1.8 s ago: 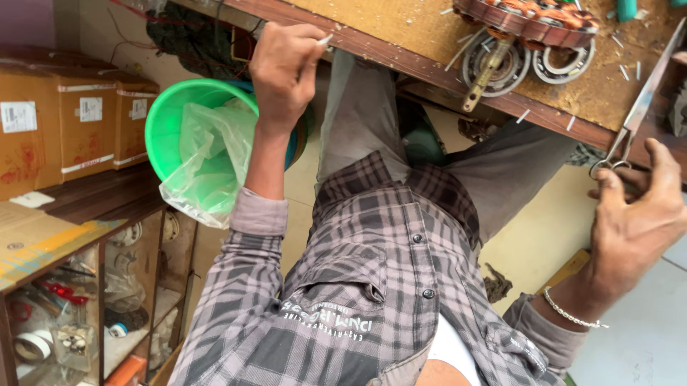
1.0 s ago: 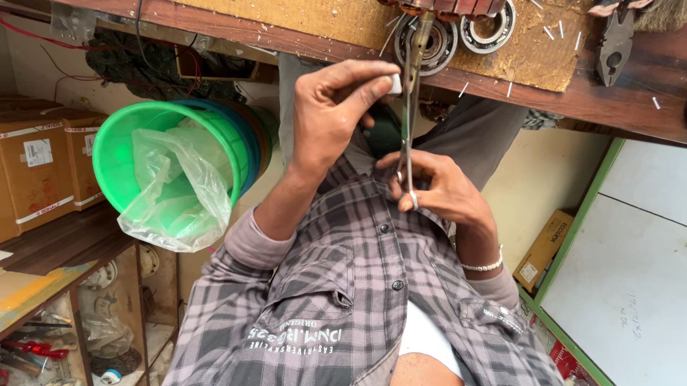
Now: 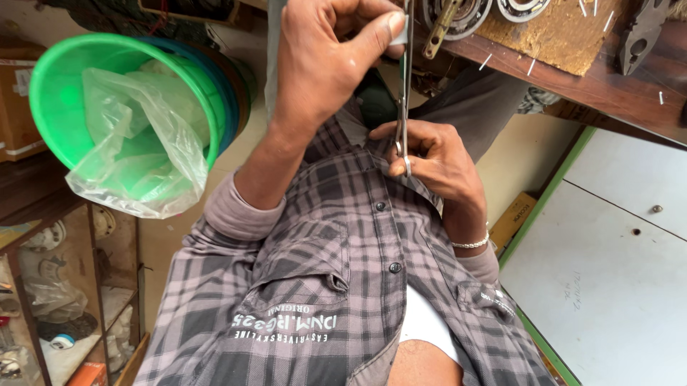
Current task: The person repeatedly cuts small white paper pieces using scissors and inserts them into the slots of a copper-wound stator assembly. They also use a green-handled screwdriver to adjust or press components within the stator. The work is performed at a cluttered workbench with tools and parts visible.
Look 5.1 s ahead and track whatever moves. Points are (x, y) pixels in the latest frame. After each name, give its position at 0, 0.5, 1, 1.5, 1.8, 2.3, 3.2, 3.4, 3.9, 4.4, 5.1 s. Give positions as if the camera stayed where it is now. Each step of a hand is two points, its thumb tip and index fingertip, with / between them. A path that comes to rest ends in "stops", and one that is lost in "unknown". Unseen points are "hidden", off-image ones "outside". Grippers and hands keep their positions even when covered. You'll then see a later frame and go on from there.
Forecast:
metal scissors: (405, 75) (420, 64) (405, 68) (407, 65) (542, 66) outside (628, 8) (626, 23) (627, 72) (469, 88) (605, 36)
small white paper piece: (400, 30) outside (411, 22) (411, 28) outside (407, 29) (422, 51) (434, 63) (452, 55) (447, 50) (396, 2)
left hand: (394, 17)/(397, 16) outside (402, 11)/(404, 1) (408, 8)/(411, 3) outside (391, 39)/(396, 5) (412, 52)/(415, 53) (428, 63)/(432, 45) (444, 50)/(454, 31) (445, 34)/(448, 34) (381, 9)/outside
right hand: (386, 171)/(377, 139) (379, 164)/(377, 112) (387, 175)/(372, 120) (382, 169)/(376, 128) (451, 126)/(464, 111) (621, 77)/outside (597, 41)/outside (604, 50)/(647, 6) (475, 149)/(481, 113) (410, 190)/(399, 122) (545, 103)/(573, 83)

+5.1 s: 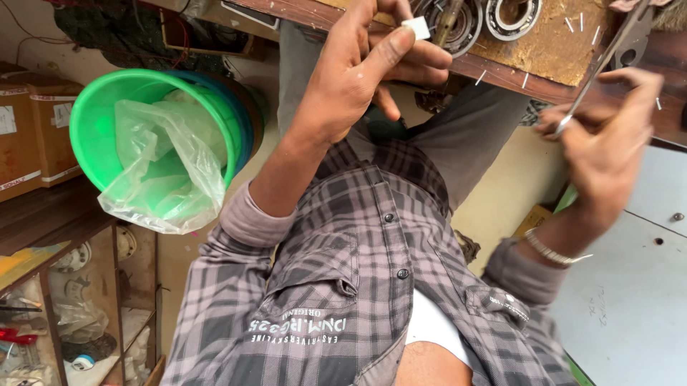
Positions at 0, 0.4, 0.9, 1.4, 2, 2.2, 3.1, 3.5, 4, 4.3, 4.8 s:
metal scissors: (610, 56) (667, 17) stops
small white paper piece: (416, 28) (427, 44) (466, 79) (476, 95) (480, 85) (486, 90) (455, 106) (456, 115) (459, 127) (471, 151) (547, 75)
left hand: (403, 34)/(411, 19) (417, 46)/(417, 33) (462, 79)/(466, 74) (469, 94)/(471, 89) (472, 89)/(475, 72) (478, 93)/(490, 75) (452, 108)/(450, 101) (457, 90)/(451, 84) (466, 139)/(472, 110) (472, 161)/(481, 131) (496, 75)/(550, 1)
right hand: (556, 119)/(583, 100) (608, 55)/(609, 41) (470, 77)/(479, 77) (479, 95)/(495, 94) (492, 87)/(491, 76) (487, 80)/(495, 73) (452, 114)/(466, 99) (451, 93)/(460, 87) (460, 127)/(466, 117) (477, 146)/(473, 140) (565, 84)/(563, 76)

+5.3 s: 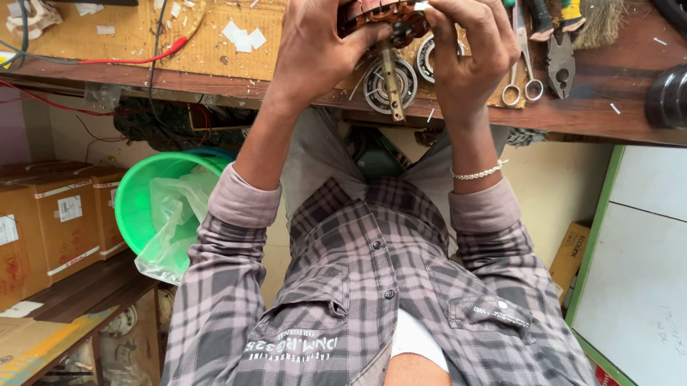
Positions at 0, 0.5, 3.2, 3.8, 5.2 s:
small white paper piece: (421, 6) hidden (382, 30) (391, 26) (390, 92)
copper-wound stator with shaft: (384, 15) outside (363, 24) (381, 20) (364, 58)
left hand: (384, 27)/outside (380, 10)/outside (374, 43)/(367, 24) (387, 40)/(385, 15) (394, 105)/(374, 68)
right hand: (432, 5)/(439, 1) (399, 19)/(408, 21) (398, 28)/(394, 19) (397, 34)/(388, 25) (383, 98)/(396, 64)

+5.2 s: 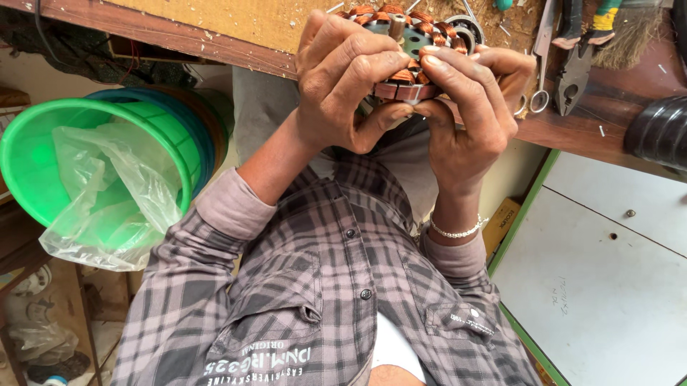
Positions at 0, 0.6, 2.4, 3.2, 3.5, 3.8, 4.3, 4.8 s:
copper-wound stator with shaft: (406, 54) (405, 58) (424, 71) (415, 74) (420, 71) (418, 72) (419, 71) (419, 65)
green-handled screwdriver: hidden outside hidden (543, 40) (553, 31) (536, 31) (526, 46) (544, 59)
left hand: (418, 113)/(402, 60) (403, 115)/(392, 37) (409, 144)/(422, 85) (409, 144)/(421, 85) (411, 146)/(425, 84) (415, 144)/(431, 79) (418, 142)/(432, 83) (416, 132)/(429, 73)
right hand: (402, 98)/(427, 58) (413, 100)/(438, 61) (528, 9)/(541, 4) (496, 73)/(534, 35) (506, 44)/(561, 16) (491, 36)/(559, 8) (473, 64)/(543, 56) (505, 75)/(558, 57)

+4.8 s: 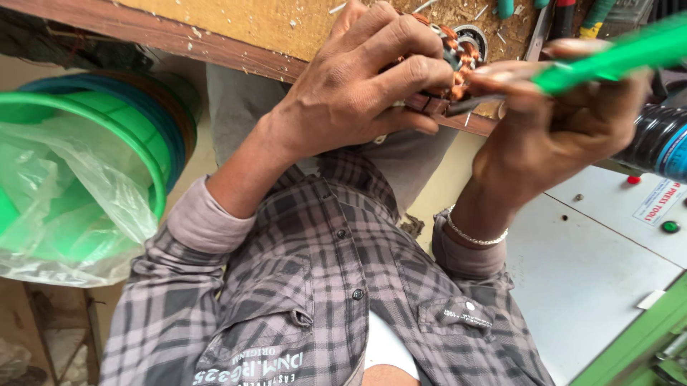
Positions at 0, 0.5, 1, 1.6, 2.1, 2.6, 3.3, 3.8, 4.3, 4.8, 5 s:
copper-wound stator with shaft: (435, 66) outside outside outside outside outside outside outside outside stops
green-handled screwdriver: (574, 72) (597, 105) (561, 54) (537, 77) (563, 88) (561, 82) (567, 60) (551, 49) (585, 70) (567, 70) (552, 73)
left hand: (428, 135)/(446, 76) (489, 34)/outside outside outside outside outside outside outside outside outside outside
right hand: (524, 82)/(575, 66) (560, 73)/(607, 74) (529, 6)/(579, 10) (509, 29)/(550, 31) (525, 40)/(561, 42) (537, 44)/(559, 43) (531, 25)/(558, 11) outside (551, 25)/(573, 21) (525, 8)/(555, 8) (510, 4)/(542, 2)

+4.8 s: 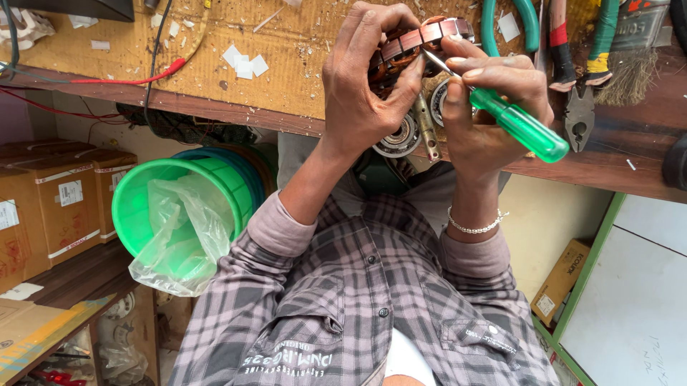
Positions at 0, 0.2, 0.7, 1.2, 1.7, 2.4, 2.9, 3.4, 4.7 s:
green-handled screwdriver: (499, 110) (485, 114) (507, 110) (487, 114) (521, 102) (524, 103) (512, 106) (505, 119) (531, 104)
left hand: (420, 57)/(409, 24) (422, 56)/(408, 22) (426, 56)/(411, 24) (422, 55)/(408, 22) (430, 54)/(417, 23) (431, 56)/(417, 24) (431, 52)/(419, 21) (435, 55)/(423, 27) (437, 53)/(428, 13)
right hand: (451, 72)/(476, 68) (438, 72)/(460, 67) (455, 77)/(477, 66) (438, 69)/(456, 64) (466, 67)/(485, 60) (470, 71)/(488, 65) (459, 63)/(475, 57) (457, 73)/(476, 67) (486, 72)/(504, 65)

